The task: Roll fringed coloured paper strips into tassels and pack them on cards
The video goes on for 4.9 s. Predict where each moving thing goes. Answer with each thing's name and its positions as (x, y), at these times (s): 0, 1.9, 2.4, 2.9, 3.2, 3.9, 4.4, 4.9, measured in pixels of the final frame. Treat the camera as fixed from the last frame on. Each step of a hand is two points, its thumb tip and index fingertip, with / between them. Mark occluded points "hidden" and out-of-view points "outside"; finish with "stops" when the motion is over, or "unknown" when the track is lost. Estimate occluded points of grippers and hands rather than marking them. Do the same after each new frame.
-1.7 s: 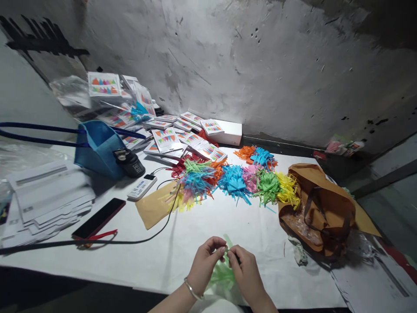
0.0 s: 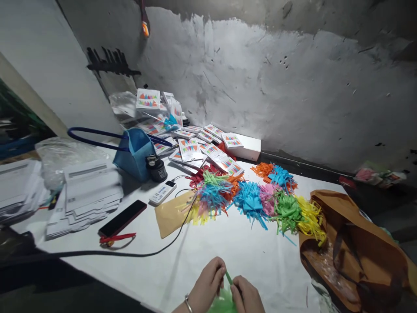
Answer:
green paper tassel: (223, 298) (149, 227) stops
stack of orange fringed paper: (231, 186) (231, 186) (231, 186) (231, 186) (226, 188) (221, 189) (225, 183) (218, 196)
left hand: (228, 264)/(226, 273) (202, 234)/(207, 222) (225, 249)/(228, 243) (225, 203)/(227, 199) (219, 188)/(221, 186) (214, 185)/(214, 185) (215, 183)/(213, 178) (216, 191)/(218, 193)

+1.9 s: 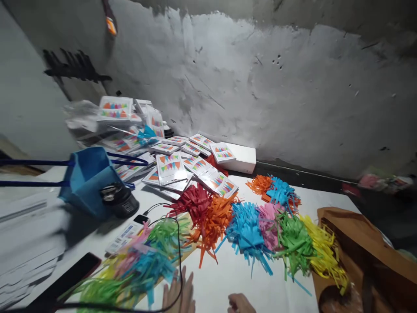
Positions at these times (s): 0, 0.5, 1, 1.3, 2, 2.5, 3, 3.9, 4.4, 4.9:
stack of orange fringed paper: (215, 219) (215, 219) (215, 219) (218, 215) (210, 218) (212, 217) (201, 247) (202, 299) (201, 297) (201, 295)
left hand: (186, 296)/(193, 273) outside (216, 244)/(219, 237) (208, 219)/(211, 215) (202, 216)/(202, 215) (199, 223)/(198, 213) (201, 240)/(205, 238) (210, 280)/(213, 283) (213, 287)/(214, 288) (211, 284)/(211, 289)

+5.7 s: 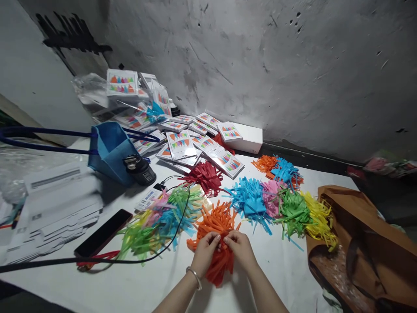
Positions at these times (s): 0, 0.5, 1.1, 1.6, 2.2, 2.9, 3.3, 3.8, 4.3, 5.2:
stack of orange fringed paper: (217, 239) (216, 239) (217, 240) (216, 240) (216, 240) (219, 244) (211, 248) (227, 168) (236, 179) (236, 179)
orange fringed paper sheet: hidden hidden hidden hidden hidden hidden (247, 241) (268, 251) (252, 247) (252, 308)
left hand: (223, 236)/(222, 241) (223, 236)/(223, 241) (223, 238)/(224, 241) (224, 238)/(223, 243) (223, 242)/(224, 245) (218, 248)/(230, 243) (200, 236)/(202, 236) (224, 174)/(226, 169) (245, 256)/(255, 257) unknown
right hand: (226, 237)/(224, 245) (226, 244)/(222, 247) (225, 240)/(222, 248) (228, 241)/(225, 249) (236, 239)/(232, 239) (233, 243)/(227, 243) (267, 239)/(263, 236) (262, 251)/(260, 233) (263, 269)/(255, 252) (285, 304)/(272, 285)

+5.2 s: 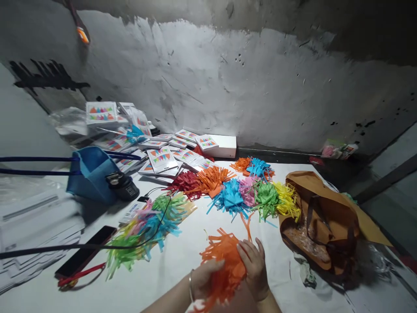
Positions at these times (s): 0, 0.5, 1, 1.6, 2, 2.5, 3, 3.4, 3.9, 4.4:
orange fringed paper sheet: (223, 265) (239, 256) (221, 257) (221, 258) (220, 253) stops
right hand: (249, 257)/(237, 244) (246, 267)/(237, 259) (231, 277)/(226, 272) (233, 253)/(233, 259) (226, 263)/(223, 265) (229, 263)/(225, 265) (232, 250)/(228, 251) (225, 258)/(224, 261) (233, 253)/(231, 255) (227, 253)/(224, 254)

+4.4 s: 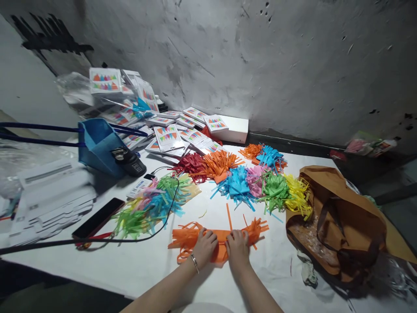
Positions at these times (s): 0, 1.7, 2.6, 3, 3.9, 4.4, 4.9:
orange fringed paper sheet: (221, 241) (222, 241) (215, 237) (208, 233) (200, 199) stops
orange paper tassel: hidden hidden (251, 230) (271, 240) (258, 273) (264, 270) hidden
left hand: (215, 243)/(217, 247) (215, 236)/(216, 239) (217, 251)/(222, 248) (228, 245)/(233, 241) (290, 275)/(281, 277) (304, 234)/(302, 239) (311, 226)/(309, 230)
right hand: (227, 240)/(225, 241) (232, 239)/(230, 241) (240, 231)/(239, 232) (291, 262)/(284, 255) (290, 279)/(283, 268) (298, 275)/(288, 280) unknown

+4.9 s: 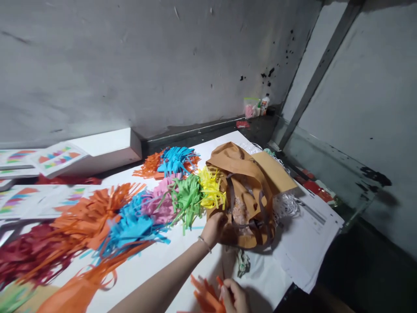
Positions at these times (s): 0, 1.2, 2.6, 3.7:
orange fringed paper sheet: (73, 294) (73, 294) (85, 302) outside
left hand: (227, 221)/(228, 225) outside outside outside

